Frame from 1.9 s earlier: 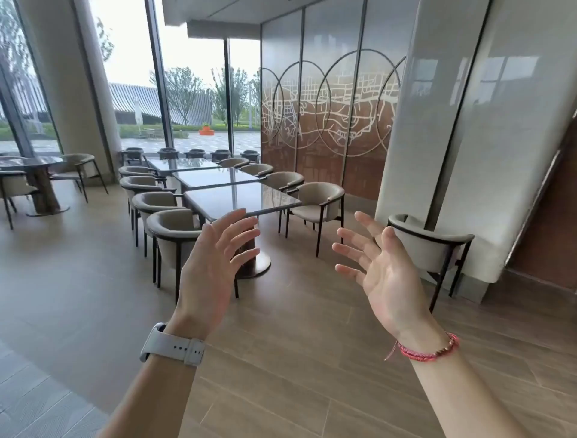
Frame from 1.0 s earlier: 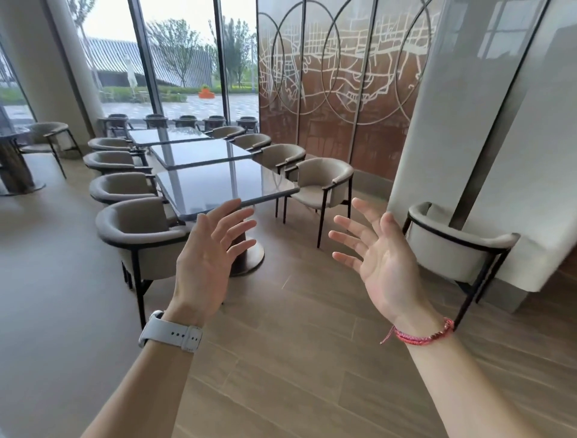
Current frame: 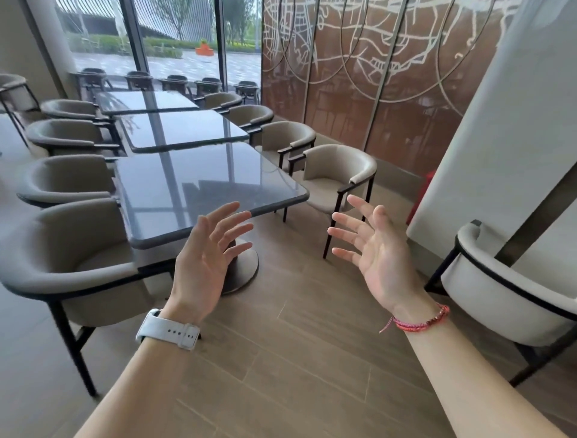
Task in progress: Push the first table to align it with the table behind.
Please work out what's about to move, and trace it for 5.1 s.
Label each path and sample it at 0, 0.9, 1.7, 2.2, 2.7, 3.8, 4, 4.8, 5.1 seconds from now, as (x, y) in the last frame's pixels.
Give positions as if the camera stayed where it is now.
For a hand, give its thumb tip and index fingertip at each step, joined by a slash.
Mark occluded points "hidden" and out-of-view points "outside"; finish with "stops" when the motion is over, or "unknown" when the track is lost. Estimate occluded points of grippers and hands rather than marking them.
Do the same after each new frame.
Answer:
left hand: (217, 214)/(242, 206) (273, 151)/(270, 160) (251, 155)/(253, 161) (253, 183)/(251, 184) (249, 201)/(240, 199) stops
right hand: (371, 202)/(344, 197) (332, 146)/(319, 154) (289, 149)/(282, 154) (272, 178)/(270, 178) (261, 197)/(262, 193) stops

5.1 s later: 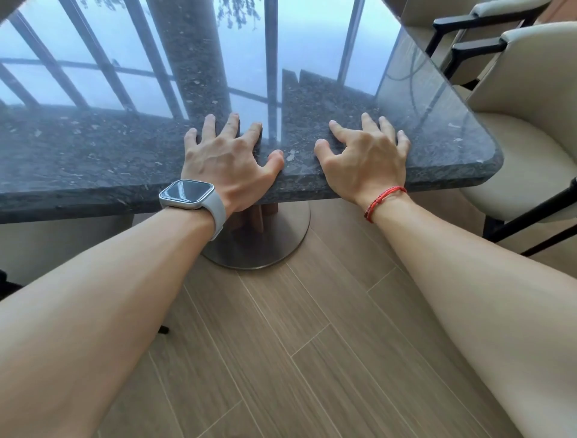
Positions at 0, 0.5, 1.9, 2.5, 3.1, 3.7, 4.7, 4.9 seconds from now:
left hand: (278, 152)/(256, 126) (291, 139)/(267, 116) (304, 132)/(277, 108) (273, 74)/(267, 73) outside/(36, 10) outside (15, 158)/(2, 135) (14, 154)/(3, 130)
right hand: (321, 142)/(330, 125) (334, 125)/(339, 113) (345, 118)/(348, 105) (321, 58)/(337, 54) outside outside (63, 148)/(99, 120) (64, 147)/(101, 120)

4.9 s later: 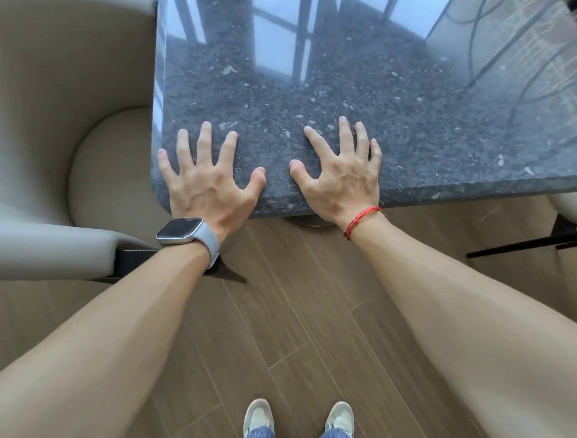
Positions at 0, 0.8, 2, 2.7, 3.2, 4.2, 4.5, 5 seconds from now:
dark speckled stone-top table: (347, 36) (358, 26) (356, 31) (344, 26) (337, 21) (346, 9) (352, 10) (352, 10)
left hand: (258, 168)/(227, 135) (259, 165)/(231, 131) (241, 149)/(218, 119) (224, 131)/(206, 104) (212, 119)/(195, 94) (210, 123)/(191, 95) (233, 146)/(214, 118) (469, 128)/(437, 94)
right hand: (295, 162)/(309, 130) (310, 162)/(325, 131) (293, 156)/(310, 136) (277, 142)/(296, 125) (261, 133)/(282, 120) (263, 135)/(282, 113) (275, 140)/(292, 109) (502, 146)/(513, 106)

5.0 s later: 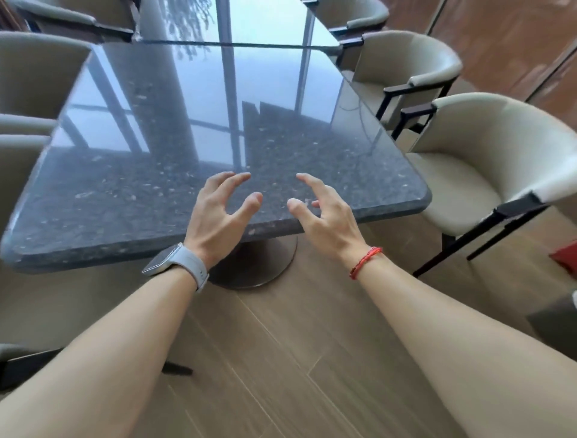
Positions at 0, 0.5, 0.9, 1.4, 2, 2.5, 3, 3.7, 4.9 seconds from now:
dark speckled stone-top table: (215, 125) (215, 125) (215, 125) (227, 127) (245, 135) (252, 141) (253, 147) (234, 154) (208, 157)
left hand: (256, 192)/(251, 173) (306, 195)/(285, 183) (297, 200)/(274, 181) (298, 204)/(276, 180) (296, 203)/(273, 184) (298, 200)/(275, 184) (298, 200)/(276, 182) (224, 222)/(206, 205) (167, 216)/(147, 197)
right hand: (292, 198)/(298, 172) (341, 194)/(345, 179) (313, 192)/(324, 172) (317, 194)/(324, 178) (317, 195)/(318, 180) (320, 193)/(320, 185) (321, 192)/(320, 182) (249, 210)/(256, 195) (185, 215)/(200, 198)

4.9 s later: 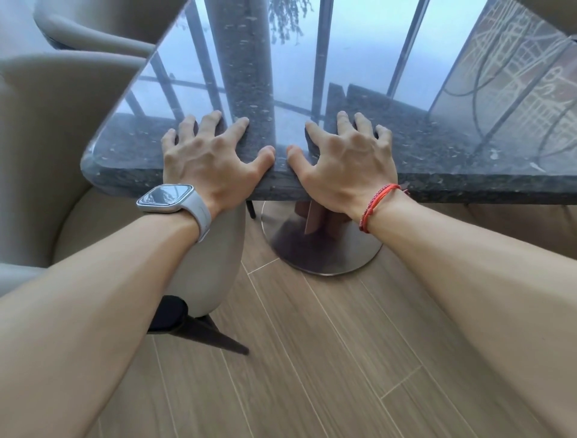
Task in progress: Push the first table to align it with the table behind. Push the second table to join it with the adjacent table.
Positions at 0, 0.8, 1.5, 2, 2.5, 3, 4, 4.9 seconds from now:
dark speckled stone-top table: (343, 59) (350, 69) (350, 65) (377, 47) (372, 64) (370, 66) (361, 59) (361, 59)
left hand: (269, 145)/(243, 121) (263, 142)/(240, 121) (257, 139)/(234, 118) (389, 147)/(355, 119) (455, 158)/(412, 129) (460, 152)/(416, 126) (489, 103)/(448, 107) unknown
right hand: (293, 147)/(311, 132) (286, 143)/(311, 145) (282, 143)/(304, 142) (425, 135)/(432, 127) (489, 145)/(493, 127) (510, 148)/(498, 132) (516, 129)/(511, 110) unknown

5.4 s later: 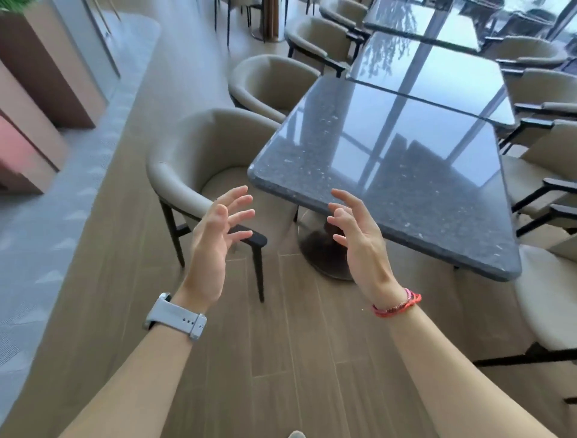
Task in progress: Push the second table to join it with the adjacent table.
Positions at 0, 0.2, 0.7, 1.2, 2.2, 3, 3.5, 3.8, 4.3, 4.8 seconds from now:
left hand: (222, 204)/(246, 188) (85, 213)/(131, 196) outside outside outside outside outside outside outside outside
right hand: (339, 209)/(328, 189) (229, 202)/(224, 182) outside outside outside outside outside outside (209, 4)/(220, 7) (221, 0)/(230, 3)

